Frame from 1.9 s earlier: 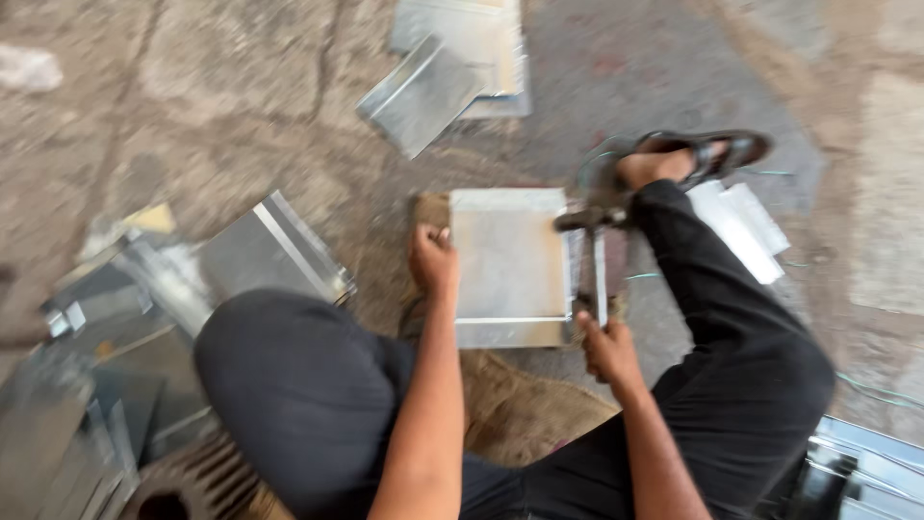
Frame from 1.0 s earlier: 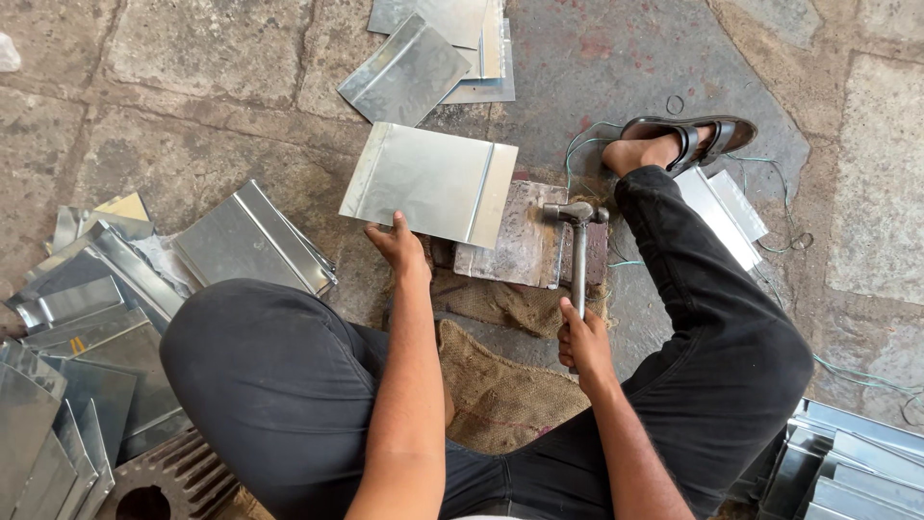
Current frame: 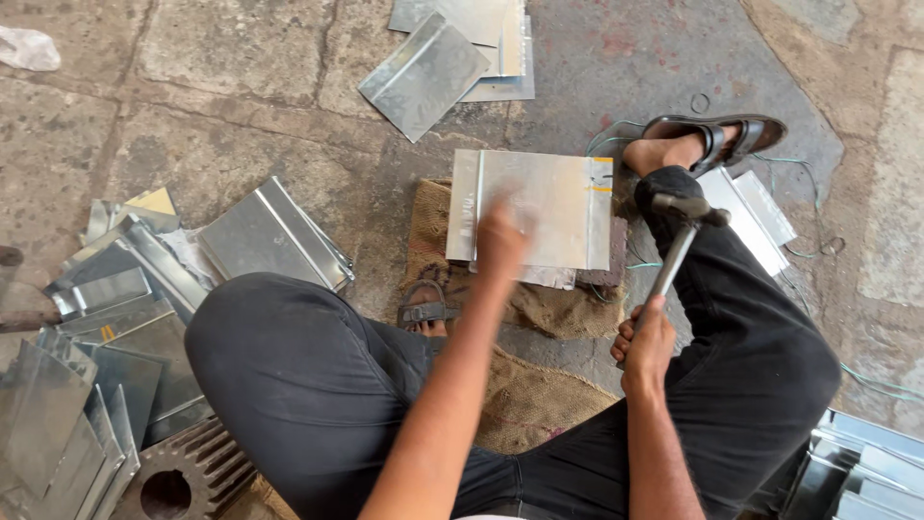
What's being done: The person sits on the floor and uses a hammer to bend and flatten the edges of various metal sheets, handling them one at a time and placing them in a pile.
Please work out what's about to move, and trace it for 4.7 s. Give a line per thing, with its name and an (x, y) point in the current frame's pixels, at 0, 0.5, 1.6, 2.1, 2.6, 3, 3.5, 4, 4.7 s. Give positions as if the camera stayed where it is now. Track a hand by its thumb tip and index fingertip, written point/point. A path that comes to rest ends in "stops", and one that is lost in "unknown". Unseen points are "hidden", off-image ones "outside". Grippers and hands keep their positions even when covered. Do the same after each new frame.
ball-peen hammer: (674, 254) (609, 254) (673, 257) (628, 240) (626, 256) (582, 277) (691, 335) (785, 346) (719, 342)
metal sheet with yellow marks: (530, 209) (537, 211) (510, 253) (504, 242) (503, 214) (502, 202) (506, 204) stops
left hand: (530, 215)/(519, 191) (473, 204)/(462, 199) (598, 224)/(602, 184) (534, 216)/(506, 181) (521, 199)/(515, 166) (526, 197)/(514, 161) (531, 197)/(518, 164) stops
right hand: (663, 299)/(635, 317) (609, 305)/(595, 324) (650, 301)/(631, 321) (621, 306)/(602, 322) (611, 289)/(629, 257) (572, 288)/(578, 302) (640, 333)/(631, 305) (707, 362)/(671, 330) (639, 313)/(629, 301)

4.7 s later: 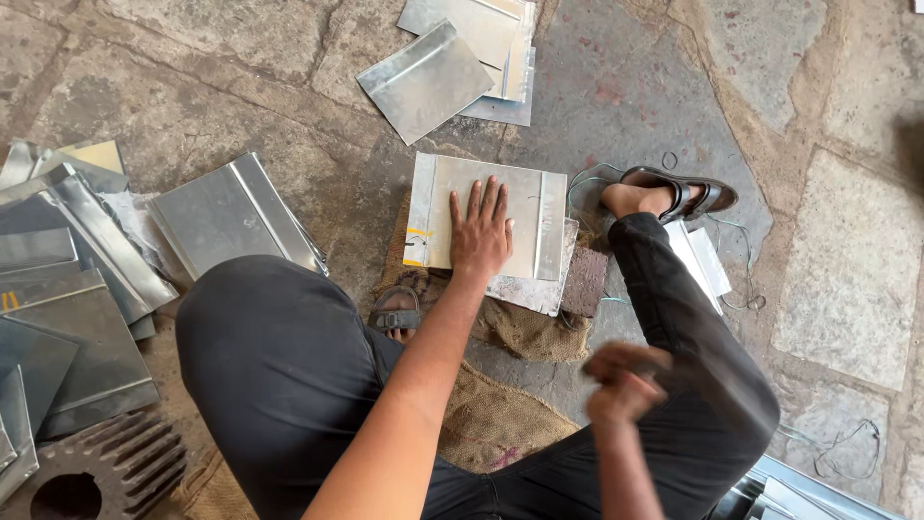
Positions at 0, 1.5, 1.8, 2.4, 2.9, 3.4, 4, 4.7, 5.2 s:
ball-peen hammer: (690, 381) (718, 284) (625, 287) (626, 283) (748, 351) (763, 327) (767, 310) (798, 288) (632, 268)
metal sheet with yellow marks: (485, 217) (488, 212) (491, 212) (490, 212) (489, 213) (492, 217) (492, 217) (492, 222) (491, 234)
right hand: (622, 349)/(608, 335) (688, 354)/(649, 359) (588, 330)/(575, 346) (596, 320)/(579, 341) (669, 357)/(642, 345) (694, 365)/(655, 351) (703, 365)/(680, 367) (734, 370)/(692, 361) (623, 330)/(608, 359)

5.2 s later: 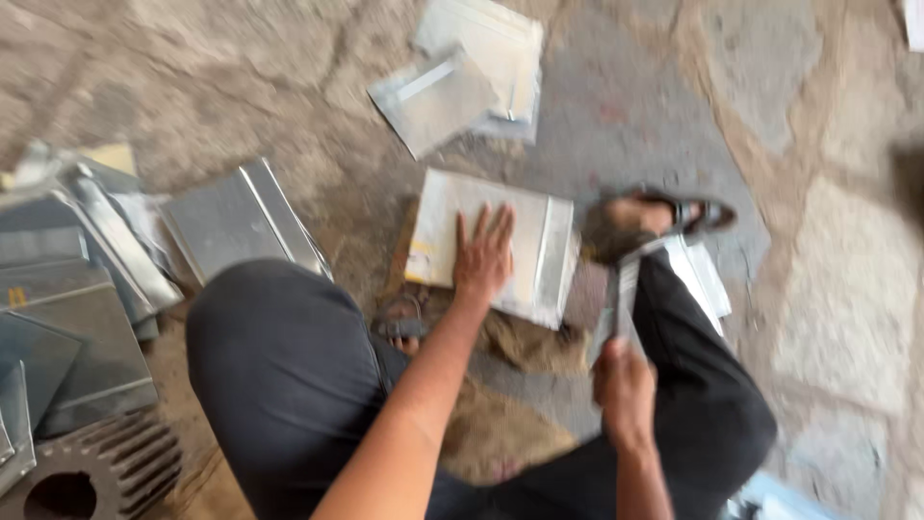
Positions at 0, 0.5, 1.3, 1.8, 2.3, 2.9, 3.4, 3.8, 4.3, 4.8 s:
ball-peen hammer: (627, 282) (585, 297) (710, 275) (624, 271) (582, 287) (575, 287) (567, 298) (579, 298) (575, 308) (557, 314)
right hand: (617, 341)/(602, 370) (583, 342)/(573, 367) (692, 358)/(652, 357) (617, 322)/(604, 350) (589, 328)/(579, 343) (578, 327)/(571, 352) (588, 334)/(576, 354) (581, 339)/(571, 363) (587, 349)/(573, 377) (573, 363)/(559, 386)

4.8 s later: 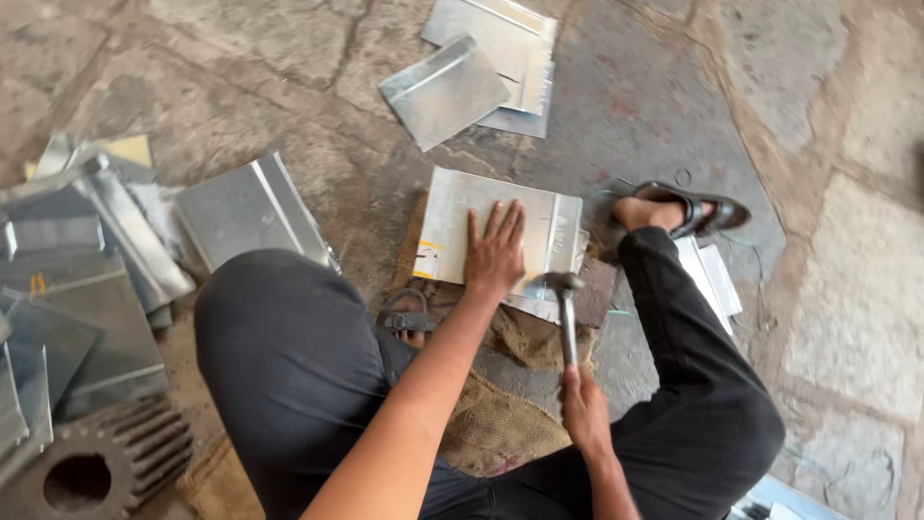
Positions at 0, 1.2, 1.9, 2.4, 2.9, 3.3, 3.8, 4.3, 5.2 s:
ball-peen hammer: (567, 321) (838, 426) (854, 425) (806, 284) (637, 295) (820, 383) (840, 358) (689, 246) (762, 304)
metal sheet with yellow marks: (497, 235) (498, 253) (500, 257) (497, 260) (501, 272) (499, 265) (499, 267) (499, 254) (502, 256)
right hand: (584, 370)/(569, 393) (754, 451)/(707, 416) (790, 422)/(748, 386) (736, 348)/(695, 356) (616, 345)/(601, 373) (699, 350)/(668, 332) (824, 374)/(764, 354) (674, 321)/(648, 337) (680, 326)/(645, 310)

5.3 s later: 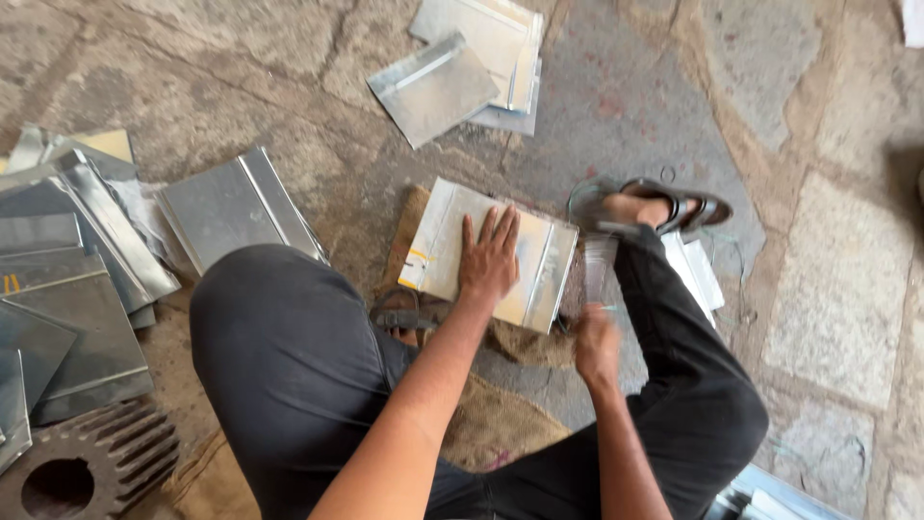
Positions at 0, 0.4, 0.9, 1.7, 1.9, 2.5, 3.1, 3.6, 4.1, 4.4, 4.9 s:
ball-peen hammer: (598, 264) (800, 288) (692, 247) (841, 409) (599, 279) (618, 276) (603, 269) (831, 382) (656, 261) (788, 389) (819, 394)
right hand: (593, 296)/(581, 317) (730, 342)/(687, 323) (665, 310)/(639, 322) (800, 394)/(778, 353) (590, 319)/(584, 325) (593, 303)/(587, 313) (596, 305)/(585, 316) (788, 393)/(751, 359) (641, 337)/(626, 346) (643, 347)/(629, 338) (752, 406)/(724, 380)

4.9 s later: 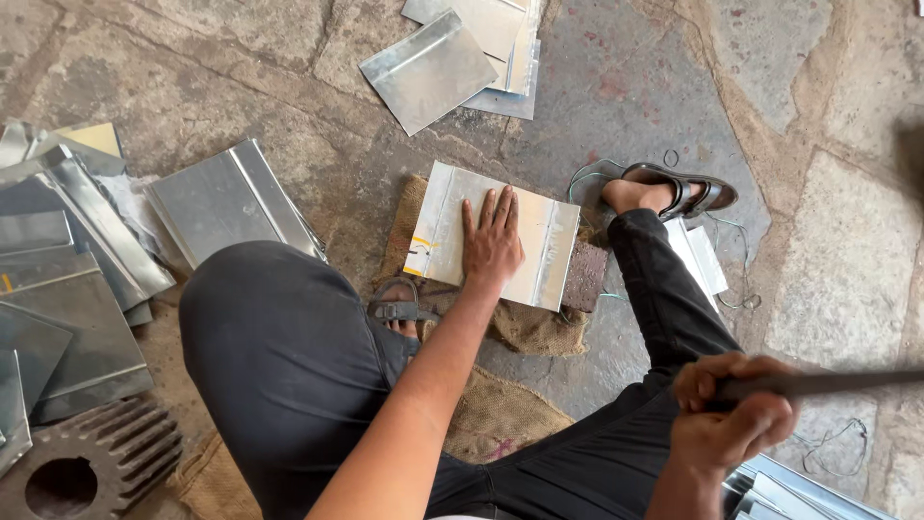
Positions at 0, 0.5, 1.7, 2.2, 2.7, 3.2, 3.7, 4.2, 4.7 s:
ball-peen hammer: (830, 383) (670, 266) (598, 301) (597, 325) (603, 325) (601, 328) (675, 315) (569, 252) (756, 316)
metal sheet with yellow marks: (491, 235) (494, 230) (487, 236) (488, 245) (565, 155) (499, 252) (507, 265) stops
left hand: (510, 229)/(511, 189) (511, 229)/(510, 188) (506, 229)/(508, 191) (460, 204)/(439, 170) (500, 175)/(514, 173) (482, 309)/(488, 279) (503, 286)/(459, 224) (498, 293)/(457, 227) (498, 293)/(461, 226)
right hand: (759, 395)/(730, 367) (647, 339)/(633, 347) (585, 355)/(573, 362) (571, 350)/(576, 356) (579, 348)/(581, 354) (582, 355)/(583, 361) (621, 377)/(624, 364) (564, 307)/(561, 305) (660, 324)/(626, 321)

